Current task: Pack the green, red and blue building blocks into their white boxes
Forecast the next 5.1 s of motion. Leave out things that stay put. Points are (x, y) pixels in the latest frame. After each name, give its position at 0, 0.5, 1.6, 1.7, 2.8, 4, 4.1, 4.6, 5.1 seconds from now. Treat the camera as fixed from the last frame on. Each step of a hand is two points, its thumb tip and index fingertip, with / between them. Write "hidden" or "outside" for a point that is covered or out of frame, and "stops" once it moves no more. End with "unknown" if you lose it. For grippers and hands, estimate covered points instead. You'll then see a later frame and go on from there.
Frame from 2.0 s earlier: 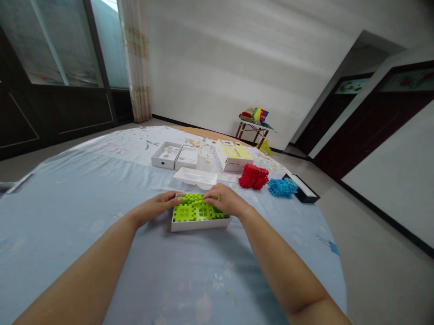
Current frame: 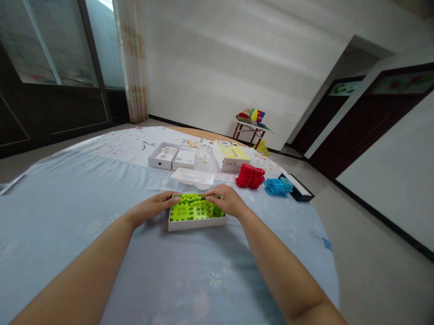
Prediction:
white molded plastic tray: (193, 179) (193, 179) (193, 179) (193, 179) (234, 177) (238, 192) (241, 189) (222, 189) (217, 194)
left hand: (182, 198)/(188, 198) (183, 199)/(188, 198) (181, 203)/(188, 197) (181, 204)/(188, 197) (174, 189)/(175, 194) (176, 192)/(176, 199) (175, 192)/(175, 198) (183, 184)/(181, 173) (201, 197)/(198, 183)
right hand: (207, 199)/(204, 197) (201, 205)/(199, 205) (218, 208)/(216, 207) (218, 204)/(216, 204) (254, 183)/(251, 182) (241, 198)/(248, 188) (244, 195)/(250, 187) (234, 205)/(238, 181) (233, 205)/(233, 184)

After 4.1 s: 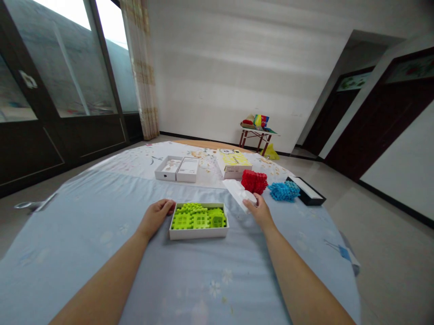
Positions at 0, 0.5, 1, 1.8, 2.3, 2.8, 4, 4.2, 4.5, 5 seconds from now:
white molded plastic tray: (240, 195) (216, 197) (211, 202) (206, 189) (197, 190) (194, 184) (202, 191) (207, 194) (212, 187) (207, 201)
left hand: (176, 202)/(177, 207) (181, 194)/(181, 183) (197, 205)/(197, 192) (182, 185)/(182, 191) (187, 188)/(178, 183) (172, 180)/(174, 178) (211, 211)/(189, 187) (219, 223)/(211, 206) (229, 238)/(221, 212) (169, 181)/(171, 177)
right hand: (245, 201)/(252, 193) (231, 211)/(236, 187) (230, 211)/(230, 191) (231, 198)/(232, 189) (227, 201)/(227, 196) (225, 202)/(224, 192) (224, 200)/(220, 192) (223, 201)/(217, 195) (219, 204)/(215, 194) (225, 216)/(219, 195)

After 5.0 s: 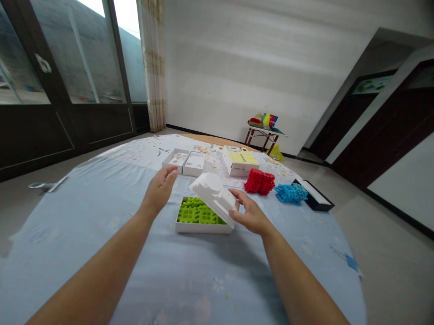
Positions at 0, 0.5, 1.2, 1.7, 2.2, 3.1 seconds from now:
shallow white box for green blocks: (203, 227) (203, 227) (203, 227) (203, 227) (204, 228) (213, 215)
white molded plastic tray: (214, 196) (204, 206) (204, 209) (205, 208) (205, 210) (214, 200)
left hand: (178, 173)/(180, 169) (186, 219)/(194, 192) (186, 225)/(193, 197) (182, 224)/(191, 192) (182, 221)/(193, 198) (174, 195)/(180, 189)
right hand: (232, 213)/(227, 192) (225, 214)/(218, 195) (225, 216)/(219, 199) (227, 216)/(225, 192) (225, 229)/(222, 199) (231, 222)/(233, 190)

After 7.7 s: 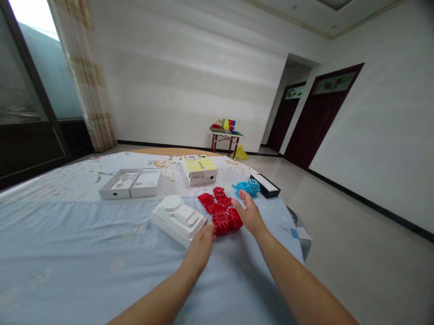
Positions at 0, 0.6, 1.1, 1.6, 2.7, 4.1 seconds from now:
shallow white box for green blocks: (175, 233) (169, 230) (185, 203) (225, 174) (225, 181) (225, 181)
white molded plastic tray: (179, 218) (172, 218) (187, 190) (225, 165) (224, 173) (224, 173)
left hand: (207, 222)/(217, 231) (130, 219)/(145, 218) (131, 220)/(145, 222) (138, 219)/(151, 224) (141, 219)/(155, 226) (136, 221)/(153, 225)
right hand: (233, 202)/(236, 192) (178, 249)/(184, 203) (199, 209)/(202, 177) (225, 172)/(236, 161) (207, 178)/(205, 168) (155, 192)/(155, 191)

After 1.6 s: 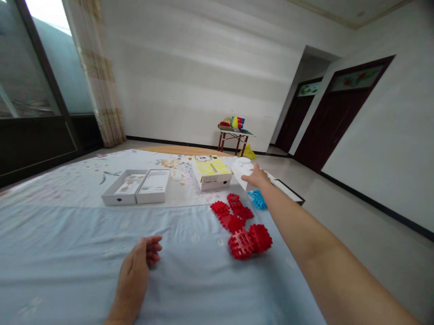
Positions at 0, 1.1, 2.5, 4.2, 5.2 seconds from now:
white molded plastic tray: (243, 169) (240, 178) stops
white box base with printed label: (154, 183) (154, 183) (151, 186) (173, 248) (189, 233)
white box lid: (151, 197) (151, 197) (149, 201) (162, 268) (161, 231)
left hand: (144, 238)/(159, 240) (148, 239)/(165, 244) (143, 241)/(162, 243) (143, 230)/(153, 228) (169, 240)/(160, 216)
right hand: (242, 177)/(255, 164) (221, 183)/(218, 171) (163, 199)/(163, 196) (181, 301)/(190, 230) (186, 238)/(197, 209)

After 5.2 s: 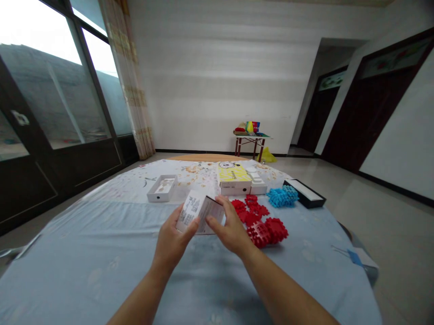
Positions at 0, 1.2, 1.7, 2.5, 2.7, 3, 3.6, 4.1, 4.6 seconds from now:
white box base with printed label: (212, 215) (207, 218) (207, 218) (217, 209) (207, 223) (194, 237) (206, 222) (204, 198) (204, 198)
white box lid: (192, 212) (191, 211) (190, 209) (179, 210) (177, 209) (167, 209) (159, 204) (196, 213) (205, 233)
left hand: (198, 218)/(190, 204) (196, 217)/(188, 204) (193, 215)/(187, 203) (159, 212)/(163, 211) (157, 214)/(159, 212) (148, 216)/(150, 213) (135, 216)/(139, 210) (171, 216)/(176, 212) (183, 229)/(182, 231)
right hand: (209, 219)/(216, 199) (216, 224)/(217, 199) (203, 242)/(216, 199) (229, 230)/(241, 183) (223, 239)/(230, 193) (220, 255)/(222, 214) (222, 237)/(217, 207) (223, 203)/(224, 187) (263, 209)/(263, 202)

